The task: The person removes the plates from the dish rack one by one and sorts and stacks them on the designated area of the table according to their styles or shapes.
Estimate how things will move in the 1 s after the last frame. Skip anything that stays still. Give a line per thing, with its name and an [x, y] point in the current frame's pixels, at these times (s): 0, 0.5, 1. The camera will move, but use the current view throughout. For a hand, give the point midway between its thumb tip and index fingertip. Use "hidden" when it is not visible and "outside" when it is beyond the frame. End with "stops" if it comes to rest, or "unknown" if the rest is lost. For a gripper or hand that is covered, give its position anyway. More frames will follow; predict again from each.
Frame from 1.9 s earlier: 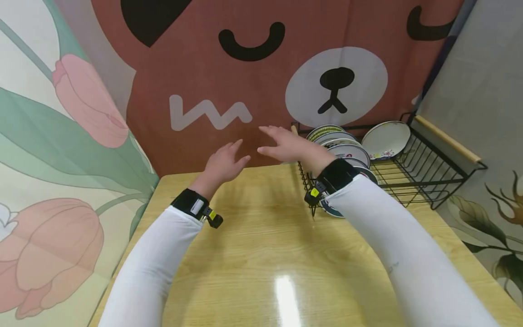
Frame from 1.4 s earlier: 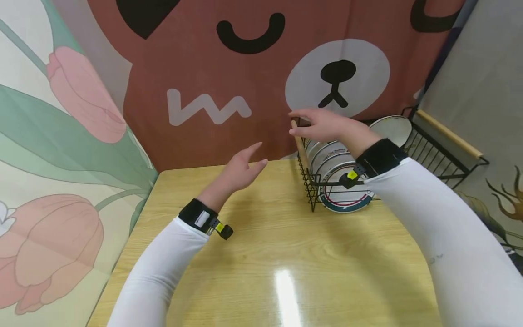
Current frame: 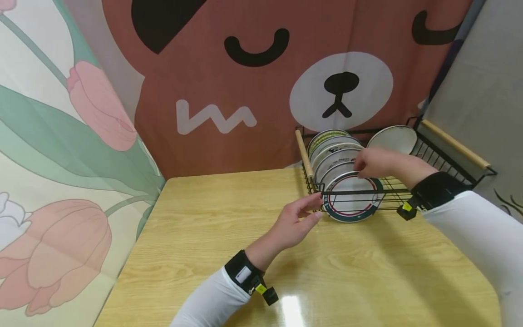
white plate with teal rim and red ring: [353, 196] [355, 191] [362, 148]
left hand: [324, 204] [320, 202] [311, 188]
right hand: [360, 176] [364, 173] [375, 130]

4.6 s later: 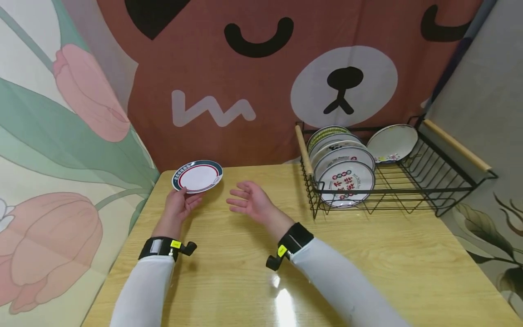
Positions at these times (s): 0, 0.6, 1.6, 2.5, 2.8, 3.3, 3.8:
left hand: [186, 186] [185, 195] [183, 199] [175, 197] [177, 195] [227, 179] [274, 182]
right hand: [241, 183] [239, 194] [242, 197] [245, 186] [250, 170] [283, 132] [331, 138]

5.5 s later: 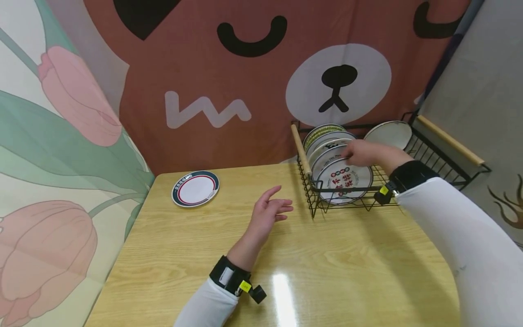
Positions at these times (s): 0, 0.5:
white plate with red Chinese characters: [344, 180] [354, 160]
right hand: [349, 163] [358, 138]

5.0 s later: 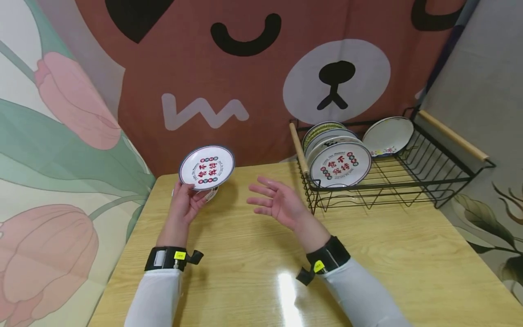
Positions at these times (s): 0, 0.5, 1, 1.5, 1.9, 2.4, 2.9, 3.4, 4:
white plate with red Chinese characters: [207, 168] [194, 182] [193, 187] stops
left hand: [192, 178] [180, 190] [179, 195] [180, 195] [181, 196] [185, 201] [181, 200] [205, 187] [271, 196]
right hand: [264, 179] [258, 190] [254, 195] [252, 196] [251, 197] [252, 201] [251, 201] [261, 169] [323, 131]

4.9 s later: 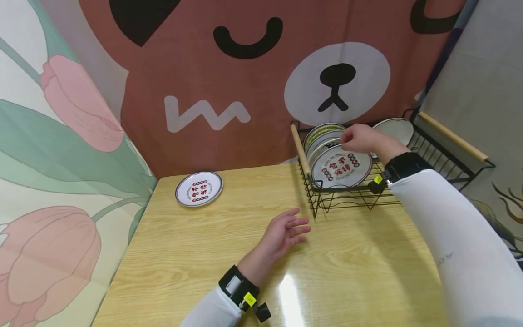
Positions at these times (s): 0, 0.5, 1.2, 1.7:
larger white plate with red Chinese characters: [342, 167] [342, 168] [342, 168] [349, 153]
right hand: [345, 147] [342, 150] [345, 150] [354, 132]

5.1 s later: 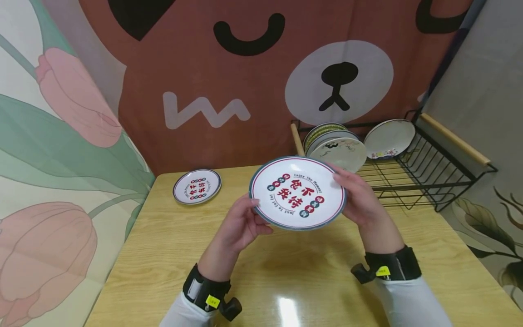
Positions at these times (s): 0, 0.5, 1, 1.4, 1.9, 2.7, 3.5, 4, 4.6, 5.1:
larger white plate with red Chinese characters: [297, 193] [279, 176] [231, 162] [206, 171] [195, 186] [194, 188] [196, 184] stops
left hand: [268, 195] [252, 184] [212, 174] [192, 183] [184, 197] [184, 197] [188, 199] [185, 200] [214, 203] [259, 202]
right hand: [329, 168] [334, 162] [290, 171] [268, 184] [255, 200] [250, 208] [249, 211] [252, 212] [291, 181] [330, 117]

